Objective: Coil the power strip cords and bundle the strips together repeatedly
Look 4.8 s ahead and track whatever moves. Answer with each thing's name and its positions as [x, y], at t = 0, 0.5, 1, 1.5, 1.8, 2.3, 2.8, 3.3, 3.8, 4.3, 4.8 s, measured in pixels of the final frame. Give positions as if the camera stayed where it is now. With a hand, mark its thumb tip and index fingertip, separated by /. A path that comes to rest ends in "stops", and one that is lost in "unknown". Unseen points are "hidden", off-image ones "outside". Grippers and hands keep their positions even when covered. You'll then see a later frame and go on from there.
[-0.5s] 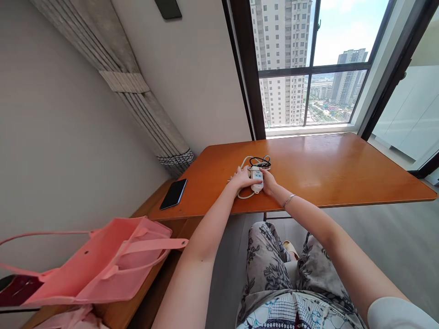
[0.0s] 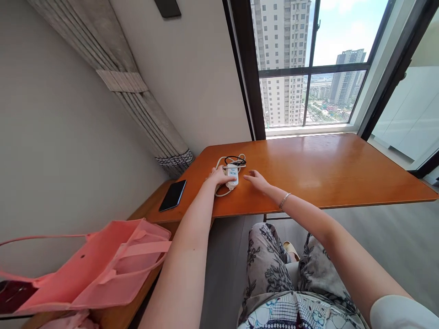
yellow power strip with black cord: [219, 182] [195, 185] [199, 183] stops
white power strip with blue sockets: [232, 176] [220, 175] stops
left hand: [235, 179]/[223, 166] [227, 179]/[217, 163] [268, 168]/[265, 160] [265, 170]/[267, 166] [264, 170]/[268, 168] stops
right hand: [243, 176]/[245, 172] [293, 167]/[293, 166] [300, 166]/[298, 164] [297, 172]/[294, 172] [297, 173]/[293, 174] stops

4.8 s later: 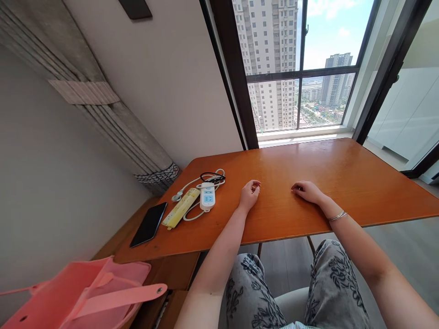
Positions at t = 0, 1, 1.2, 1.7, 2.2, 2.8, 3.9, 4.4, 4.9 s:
yellow power strip with black cord: [181, 207] [181, 207] [181, 207] [181, 207] [181, 207] [181, 207] [181, 207] [181, 207] [192, 205]
white power strip with blue sockets: [207, 196] [207, 196] [207, 196] [207, 196] [207, 196] [207, 196] [207, 196] [216, 195] [224, 194]
left hand: [258, 186]/[260, 185] [259, 188]/[261, 186] [259, 188]/[262, 187] [259, 188]/[262, 187] [259, 189]/[261, 187] [259, 189]/[262, 188] [258, 186]/[257, 179] [223, 183]/[205, 171] unknown

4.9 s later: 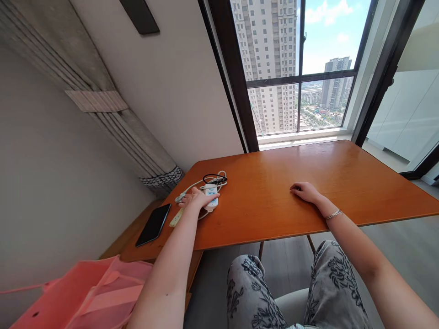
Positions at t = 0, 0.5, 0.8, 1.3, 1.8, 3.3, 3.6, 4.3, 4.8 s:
yellow power strip with black cord: [195, 206] [206, 203] [231, 195] [248, 189] [247, 187] [251, 187] [255, 182] [256, 182] [255, 178]
white power strip with blue sockets: [225, 195] [232, 195] [253, 196] [269, 186] [263, 193] [259, 198] stops
right hand: [292, 190]/[290, 191] [292, 191]/[290, 191] [292, 190]/[289, 189] [293, 190]/[291, 179] [290, 192]/[287, 178] [288, 187]/[287, 176] [290, 185]/[289, 177] [288, 185]/[288, 186] [287, 183]/[292, 184]

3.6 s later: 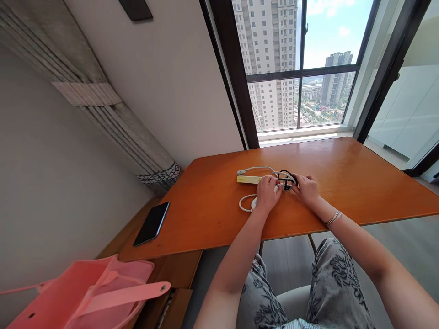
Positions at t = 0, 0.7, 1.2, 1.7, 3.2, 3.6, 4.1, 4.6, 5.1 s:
yellow power strip with black cord: [256, 180] [257, 180] [256, 176] [254, 175] [256, 175] [253, 172] stops
white power strip with blue sockets: [261, 196] [261, 197] [260, 199] [257, 201] [252, 200] [237, 197] [233, 199] [237, 196] [242, 194]
left hand: [280, 185]/[278, 183] [282, 191]/[283, 184] [278, 191]/[282, 187] [275, 193]/[275, 186] [270, 193]/[272, 187] [253, 186]/[252, 178] [249, 185]/[248, 177] [252, 182]/[250, 173] [256, 183]/[254, 175]
right hand: [292, 183]/[291, 175] [290, 183]/[290, 184] [289, 181]/[293, 182] [287, 194]/[288, 173] [341, 163]/[343, 169] [350, 161]/[347, 164] [325, 163]/[322, 161] [290, 190]/[288, 185] [298, 179]/[297, 171]

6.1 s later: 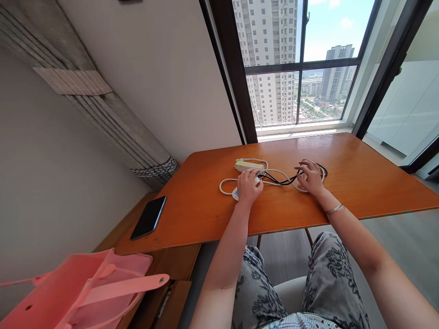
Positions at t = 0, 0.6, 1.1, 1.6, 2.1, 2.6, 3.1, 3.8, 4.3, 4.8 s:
yellow power strip with black cord: [250, 166] [250, 166] [267, 175] [288, 180] [290, 183] [273, 174] [286, 185] [278, 192] [232, 180] [256, 188]
white power strip with blue sockets: [242, 188] [241, 188] [239, 188] [234, 191] [237, 190] [237, 190] [237, 190] [237, 190] [236, 191] [234, 193]
left hand: [259, 180]/[260, 171] [258, 179]/[256, 168] [255, 179]/[254, 169] [251, 180]/[252, 172] [281, 191]/[284, 171] [275, 182]/[269, 169] [285, 197]/[281, 177] [279, 203]/[280, 186] [237, 190]/[238, 175] [258, 194]/[256, 181]
right hand: [296, 174]/[294, 169] [285, 183]/[282, 184] [310, 168]/[303, 173] [337, 162]/[333, 170] [335, 163]/[334, 171] [334, 160]/[323, 158] [308, 163]/[318, 151] [298, 161]/[298, 158] [320, 155]/[324, 161] [327, 98]/[321, 111]

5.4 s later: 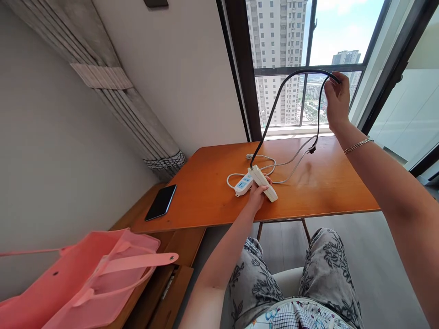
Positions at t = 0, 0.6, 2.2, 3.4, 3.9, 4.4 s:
yellow power strip with black cord: [264, 184] [268, 183] [274, 175] [274, 191] [276, 195] [277, 194]
left hand: [267, 186]/[265, 173] [271, 186]/[270, 174] [278, 177]/[274, 165] [278, 170]/[279, 175] [280, 152]/[280, 163] [280, 150]/[283, 152]
right hand: [320, 84]/[323, 76] [331, 74]/[323, 92] [341, 90]/[334, 95] [288, 149]/[283, 149] [286, 159]/[281, 153] [295, 181]/[288, 171]

